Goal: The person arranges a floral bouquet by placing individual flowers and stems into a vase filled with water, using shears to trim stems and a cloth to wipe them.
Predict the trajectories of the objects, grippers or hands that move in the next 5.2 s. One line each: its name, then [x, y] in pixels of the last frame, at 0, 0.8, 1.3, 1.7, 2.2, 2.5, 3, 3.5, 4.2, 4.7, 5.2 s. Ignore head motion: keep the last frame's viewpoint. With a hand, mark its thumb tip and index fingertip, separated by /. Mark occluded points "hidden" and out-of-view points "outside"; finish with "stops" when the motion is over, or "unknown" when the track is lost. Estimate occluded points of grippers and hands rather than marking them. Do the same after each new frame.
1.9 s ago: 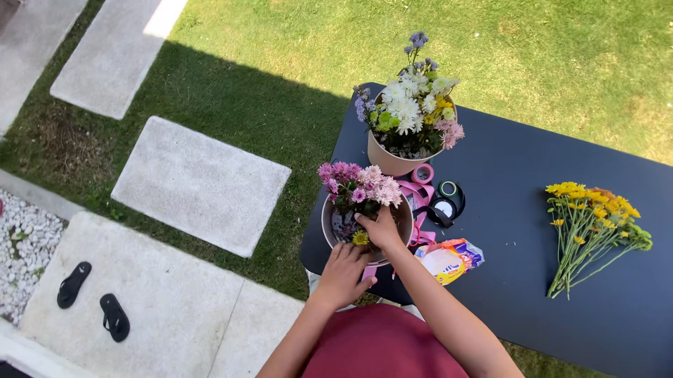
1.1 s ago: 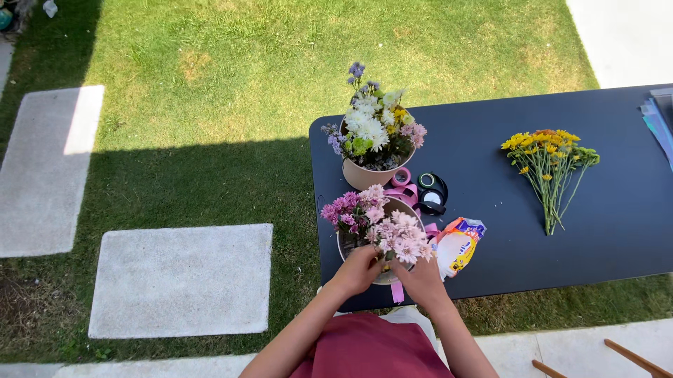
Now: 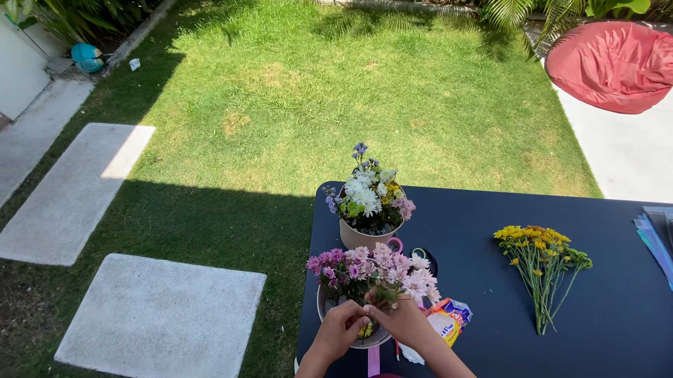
pale pink chrysanthemum stem: [405, 289] [420, 297] [409, 293] [376, 295] [324, 317] [305, 306] [308, 317] [292, 298] [247, 274] [320, 239] [311, 259]
pale pink chrysanthemum stem: [376, 273] [348, 285] [326, 265] stops
crumpled white tissue: [412, 353] [412, 353] [412, 353] [412, 353] [412, 353] [404, 334] [407, 344] [409, 315] [384, 328] [366, 315] [373, 326]
left hand: [367, 318]/[364, 321] [338, 307]/[341, 310] [362, 328]/[350, 327] [371, 309]/[373, 308] [365, 316]/[365, 321] [360, 315]/[358, 313] [355, 307]/[353, 308] [346, 302]/[345, 299] [298, 277]/[295, 277] [353, 280]/[344, 291] [362, 293]/[368, 298]
right hand: [369, 305]/[366, 301] [383, 296]/[386, 298] [392, 311]/[398, 318] [371, 311]/[387, 316] [418, 331]/[414, 326] [402, 357]/[404, 339] [406, 354]/[407, 348] [411, 318]/[412, 308] [382, 319]/[382, 331] [365, 309]/[367, 322] [375, 317]/[375, 332]

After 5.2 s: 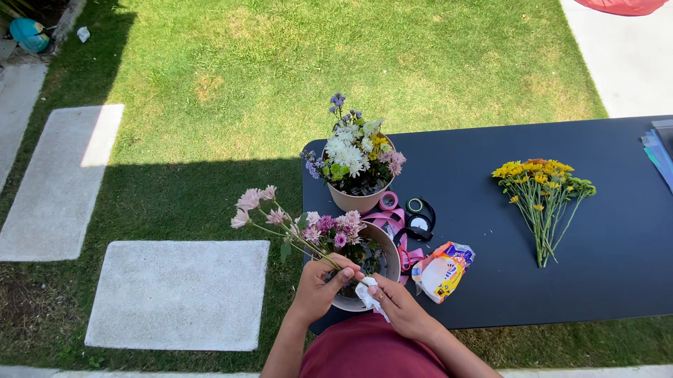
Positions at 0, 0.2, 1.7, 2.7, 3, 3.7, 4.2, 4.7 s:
pale pink chrysanthemum stem: [292, 237] [265, 236] [269, 247] [302, 239] [277, 252] [272, 266] [271, 259] [272, 252]
crumpled white tissue: [369, 294] [390, 295] [419, 269] [395, 284] [417, 283] [412, 267] [410, 275] [410, 275]
red-handled shears: hidden hidden hidden hidden hidden hidden [443, 273] [434, 240]
left hand: [350, 267]/[358, 270] [323, 258]/[330, 256] [326, 264]/[332, 261] [342, 256]/[343, 254] [323, 261]/[324, 259] [320, 286]/[321, 283] [319, 271]/[321, 268] [326, 260]/[327, 256]
right hand: [370, 286]/[372, 299] [390, 289]/[385, 301] [417, 269]/[413, 269] [392, 291]/[390, 290] [421, 288]/[414, 284] [398, 285]/[411, 281] [439, 276]/[440, 272] [443, 246]/[444, 254]

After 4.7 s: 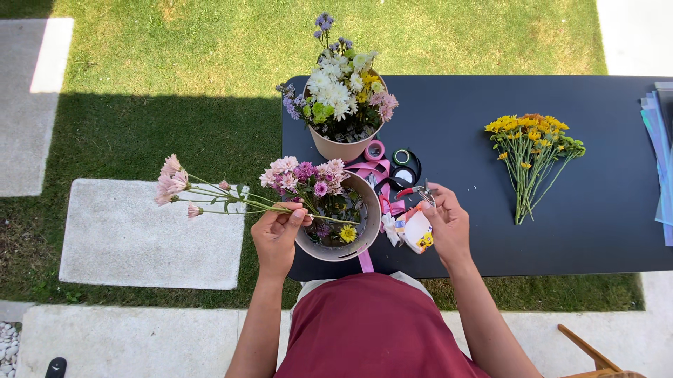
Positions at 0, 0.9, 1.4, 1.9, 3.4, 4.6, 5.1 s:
pale pink chrysanthemum stem: [240, 200] [205, 202] [194, 219] [213, 222] [231, 204] [260, 198] [360, 203]
red-handled shears: [417, 195] [348, 283] [345, 259] [342, 254] [341, 254] [388, 245] hidden
left hand: [301, 211]/[302, 207] [270, 213]/[271, 209] [261, 219]/[261, 216] [275, 225]/[275, 224] [285, 215]/[286, 214] [303, 222]/[303, 220] [390, 229]/[389, 229]
right hand: [426, 202]/[426, 210] [340, 298]/[325, 297] [331, 255]/[333, 267] [327, 250]/[329, 263] [327, 243]/[326, 258] [377, 244]/[380, 248] [364, 246]/[384, 228]

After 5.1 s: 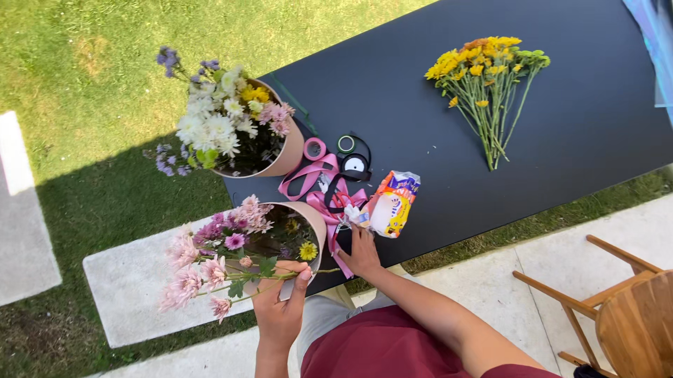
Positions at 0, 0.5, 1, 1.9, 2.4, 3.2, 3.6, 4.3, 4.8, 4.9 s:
pale pink chrysanthemum stem: [240, 276] [383, 232] [510, 169] [516, 81] [510, 81] [505, 79] stops
left hand: [304, 272]/[306, 270] [390, 278]/[385, 276] [476, 227]/[469, 219] [493, 118]/[466, 120] [497, 121]/[469, 119] [454, 217]/[446, 206] [326, 263]/[327, 266] [287, 259]/[277, 253] [300, 297]/[292, 289] [297, 298]/[291, 295]
right hand: [337, 250]/[352, 224] [407, 250]/[404, 240] [481, 205]/[476, 203] [520, 116]/[532, 105] [504, 124]/[510, 110] [507, 155]/[526, 139] [444, 209]/[457, 192] [366, 240]/[360, 221] [236, 269]/[239, 249] [236, 263]/[239, 256]

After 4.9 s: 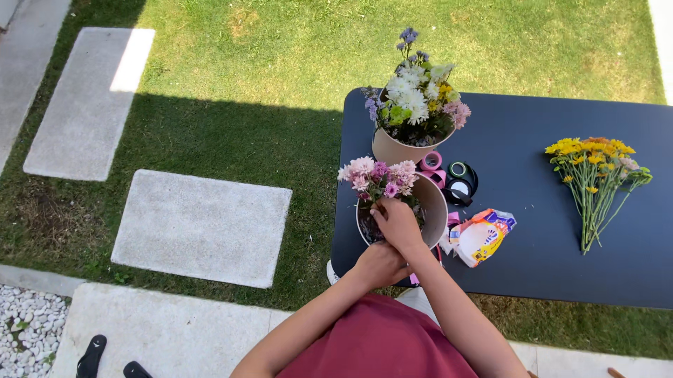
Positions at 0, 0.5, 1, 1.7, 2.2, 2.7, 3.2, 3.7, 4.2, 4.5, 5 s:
pale pink chrysanthemum stem: [365, 185] [459, 207] [462, 222] [389, 228] [373, 217] [345, 214] [341, 189] [346, 179] [325, 172] [337, 170] [290, 162]
crumpled white tissue: [447, 242] [447, 242] [447, 242] [447, 242] [440, 231] [452, 223] [459, 229] [449, 240] [441, 216] [417, 232] [473, 232]
left hand: [416, 264]/[400, 263] [407, 266]/[409, 262] [407, 245]/[407, 228] [415, 227]/[412, 225] [415, 236]/[412, 234] [393, 230]/[395, 228] [398, 216]/[400, 214] [403, 206]/[403, 203] [387, 200]/[382, 198] [388, 203]/[385, 202] [349, 190]/[344, 191]
right hand: [373, 212]/[375, 209] [438, 224]/[434, 225] [432, 217]/[431, 219] [471, 230]/[467, 225] [428, 245]/[434, 244] [449, 231]/[455, 226] [464, 235]/[456, 226] [437, 232]/[432, 232] [427, 224]/[421, 205] [409, 231]/[414, 241] [459, 234]/[458, 247]

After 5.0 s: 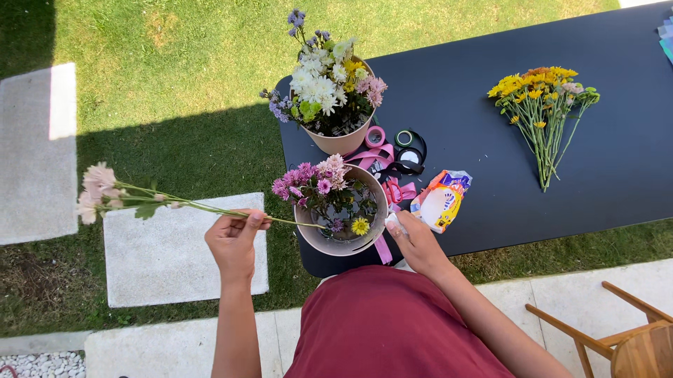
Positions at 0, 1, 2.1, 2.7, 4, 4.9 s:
pale pink chrysanthemum stem: [184, 203] [253, 212] [248, 215] [236, 219] [234, 229] [287, 237]
crumpled white tissue: [394, 220] [399, 205] [411, 205] stops
red-handled shears: hidden hidden [399, 232] [388, 230] [363, 238] [395, 221]
left hand: [260, 211]/[258, 213] [316, 225]/[312, 223] [306, 231]/[304, 228] [300, 209]/[299, 210] [296, 224]/[297, 226] [354, 233]/[350, 234]
right hand: [389, 222]/[393, 233] [394, 209]/[403, 201] [395, 223]/[396, 230] [380, 240]/[374, 235] [358, 242]/[354, 246] [385, 231]/[403, 217]

